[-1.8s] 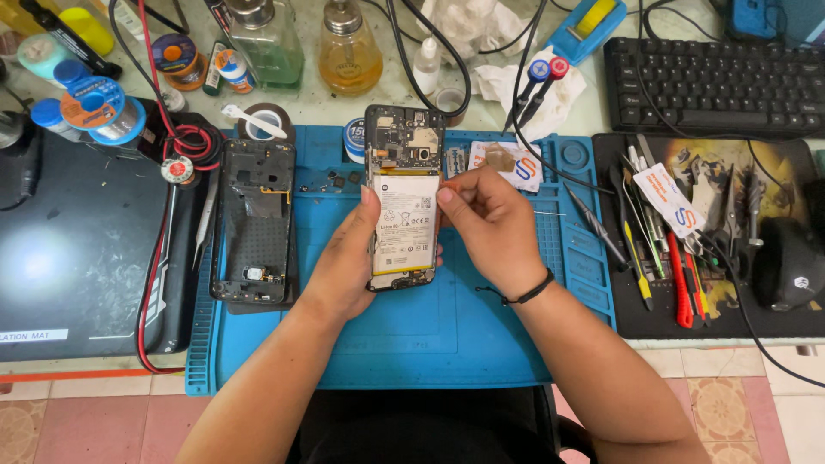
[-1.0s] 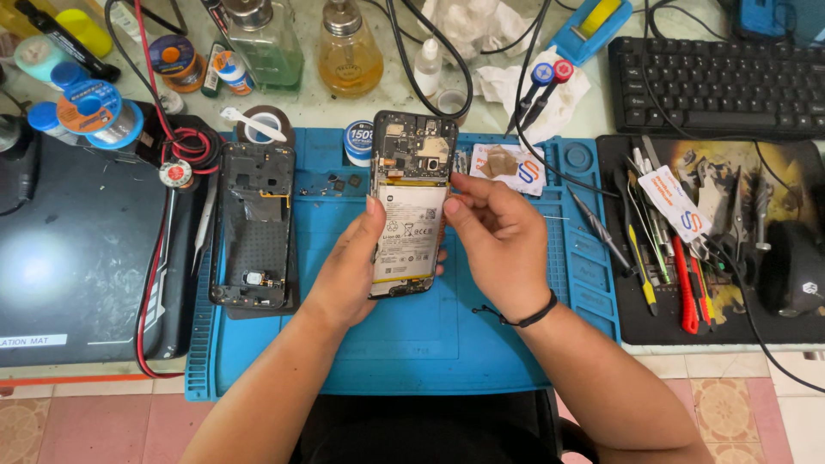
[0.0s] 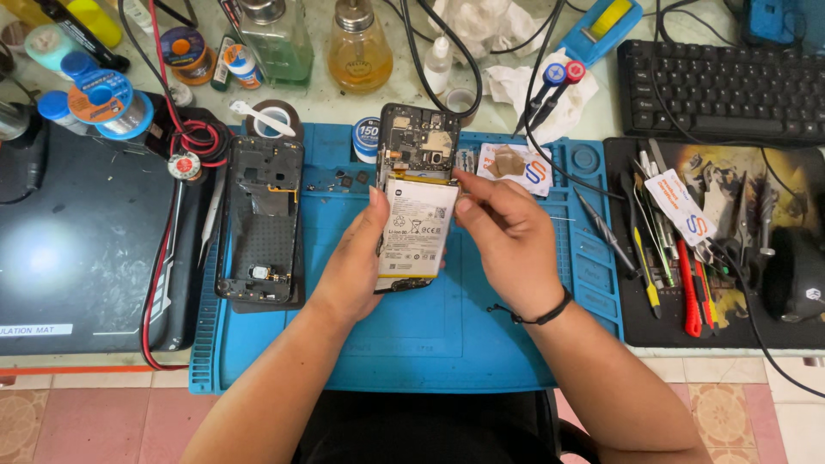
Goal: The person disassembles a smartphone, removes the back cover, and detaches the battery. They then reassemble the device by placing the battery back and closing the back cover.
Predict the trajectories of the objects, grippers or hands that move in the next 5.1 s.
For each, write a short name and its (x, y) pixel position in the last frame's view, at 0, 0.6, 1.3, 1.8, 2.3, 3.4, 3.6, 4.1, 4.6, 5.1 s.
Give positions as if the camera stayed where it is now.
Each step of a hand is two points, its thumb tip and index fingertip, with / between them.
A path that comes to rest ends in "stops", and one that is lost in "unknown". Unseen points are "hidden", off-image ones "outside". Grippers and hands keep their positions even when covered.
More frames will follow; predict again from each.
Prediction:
opened black smartphone: (415, 196) (406, 191) (405, 202) (410, 207) (413, 209) (401, 208) (399, 205) (397, 190) (369, 192) (450, 216)
white phone battery with yellow edges: (418, 228) (423, 237) (454, 237) (515, 250) (517, 253) (286, 224) (236, 211) (119, 231) (126, 242) (126, 242)
left hand: (372, 191)/(432, 197) (397, 210)/(419, 202) (406, 221)/(421, 209) (387, 224)/(434, 212) (386, 223)/(437, 215) (356, 207)/(393, 196) (372, 217)/(402, 220) (386, 234)/(399, 208) (337, 208)/(380, 189) (405, 256)/(398, 205)
right hand: (461, 207)/(457, 177) (427, 255)/(445, 191) (463, 269)/(460, 235) (536, 245)/(539, 225) (535, 263)/(543, 230) (289, 235)/(267, 124) (226, 222)/(194, 119) (112, 220)/(45, 135) (271, 285)/(269, 244) (468, 273)/(471, 223)

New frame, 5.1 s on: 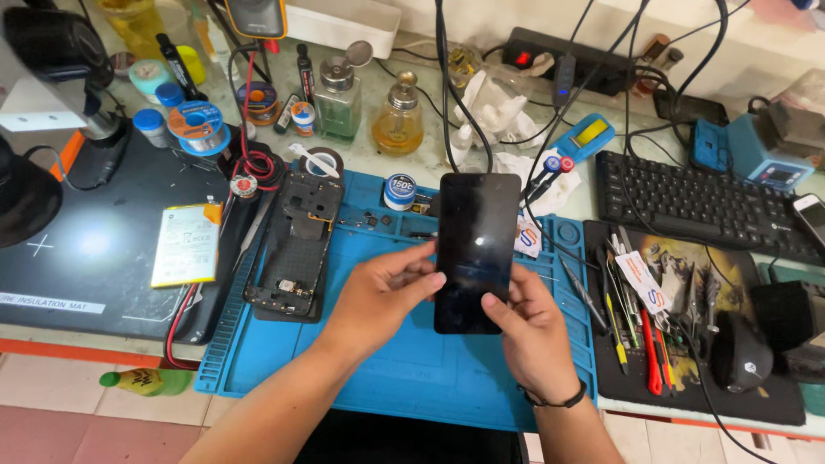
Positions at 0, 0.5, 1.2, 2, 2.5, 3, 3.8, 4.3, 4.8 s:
opened black smartphone: (476, 254) (478, 271) (476, 279) (473, 281) (475, 280) (428, 268) (420, 279) stops
left hand: (439, 280)/(433, 241) (438, 298)/(444, 266) (436, 300)/(445, 267) (433, 297)/(439, 270) (443, 306)/(444, 264) (436, 314)/(443, 272) (406, 281)/(448, 286) (400, 281)/(442, 282) (400, 282)/(438, 278)
right hand: (486, 302)/(491, 262) (499, 311)/(494, 270) (510, 307)/(499, 289) (511, 311)/(500, 290) (508, 313)/(500, 291) (415, 339)/(423, 301) (403, 371)/(409, 333) (411, 372)/(414, 334) (413, 364)/(418, 328)

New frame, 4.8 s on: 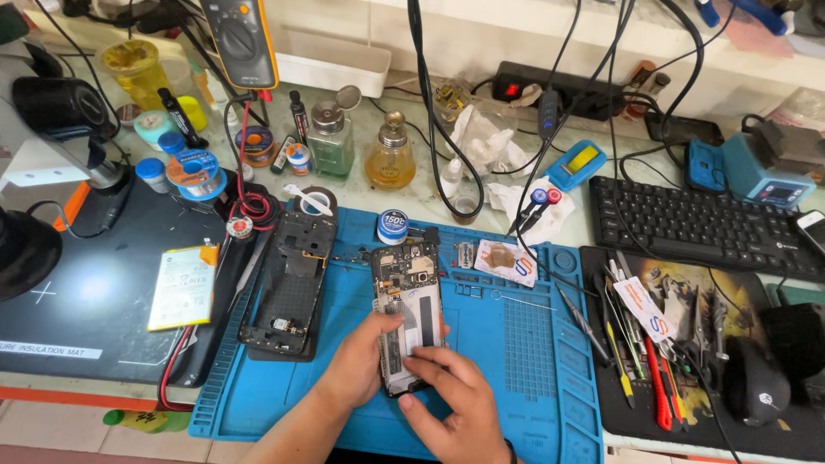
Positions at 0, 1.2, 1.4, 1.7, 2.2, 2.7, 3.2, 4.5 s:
opened black smartphone: (409, 318) (491, 286) (495, 285) (491, 282) (478, 276) (478, 279) (471, 272) (461, 271)
left hand: (393, 316)/(432, 312) (471, 288)/(500, 276) (472, 288)/(502, 280) (467, 291)/(495, 280) (455, 289)/(487, 281) (460, 291)/(486, 281) (448, 294)/(479, 268) (442, 289)/(477, 269)
right hand: (406, 401)/(410, 364) (491, 257)/(502, 235) (500, 252)/(506, 237) (483, 256)/(505, 233) (473, 261)/(487, 231) (471, 251)/(492, 242) (455, 273)/(454, 244) (438, 277)/(457, 230)

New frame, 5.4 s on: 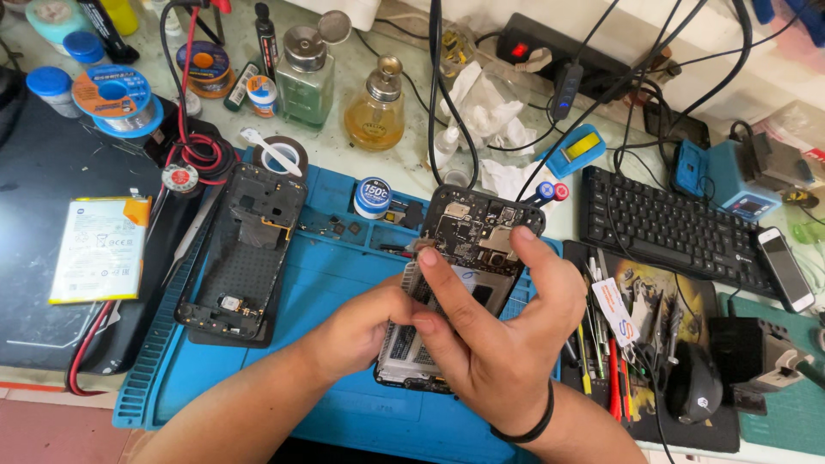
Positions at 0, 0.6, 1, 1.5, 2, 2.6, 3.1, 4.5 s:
left hand: (415, 309)/(462, 292) (410, 306)/(452, 293) (414, 293)/(456, 285) (414, 292)/(478, 288) (420, 296)/(480, 292) (415, 286)/(481, 293) (416, 288)/(479, 292) (434, 303)/(468, 311)
right hand: (421, 310)/(434, 261) (422, 306)/(432, 258) (426, 299)/(448, 253) (498, 250)/(514, 191) (514, 238)/(509, 233) (516, 227)/(504, 217) (519, 223)/(506, 211) (499, 284)/(522, 239)

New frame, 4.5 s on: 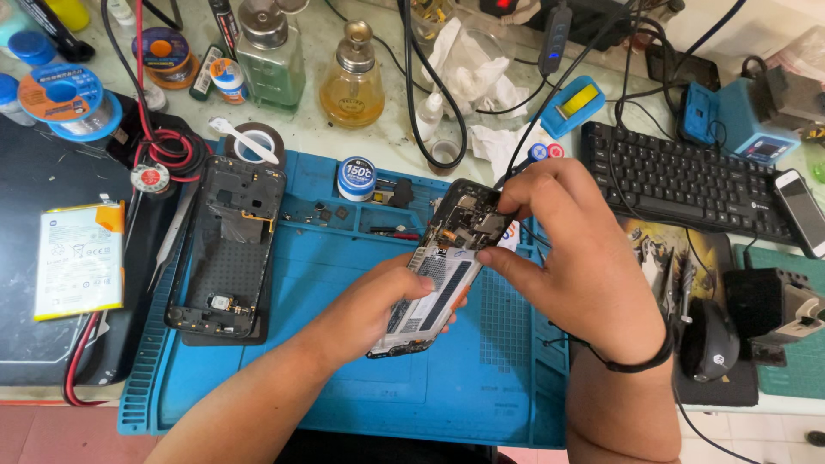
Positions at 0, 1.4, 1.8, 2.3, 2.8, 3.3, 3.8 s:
opened black smartphone: (436, 269) (438, 258) (441, 262) (441, 259) (431, 253) stops
left hand: (421, 282)/(459, 287) (426, 282)/(462, 259) (426, 283)/(462, 264) (422, 276)/(460, 255) (394, 268)/(439, 274) (398, 274)/(444, 262) (390, 282)/(439, 274)
right hand: (485, 257)/(504, 208) (434, 252)/(459, 236) (438, 253)/(462, 238) (433, 261)/(456, 251) (426, 258)/(436, 238) (422, 263)/(426, 242) (423, 270)/(426, 247)

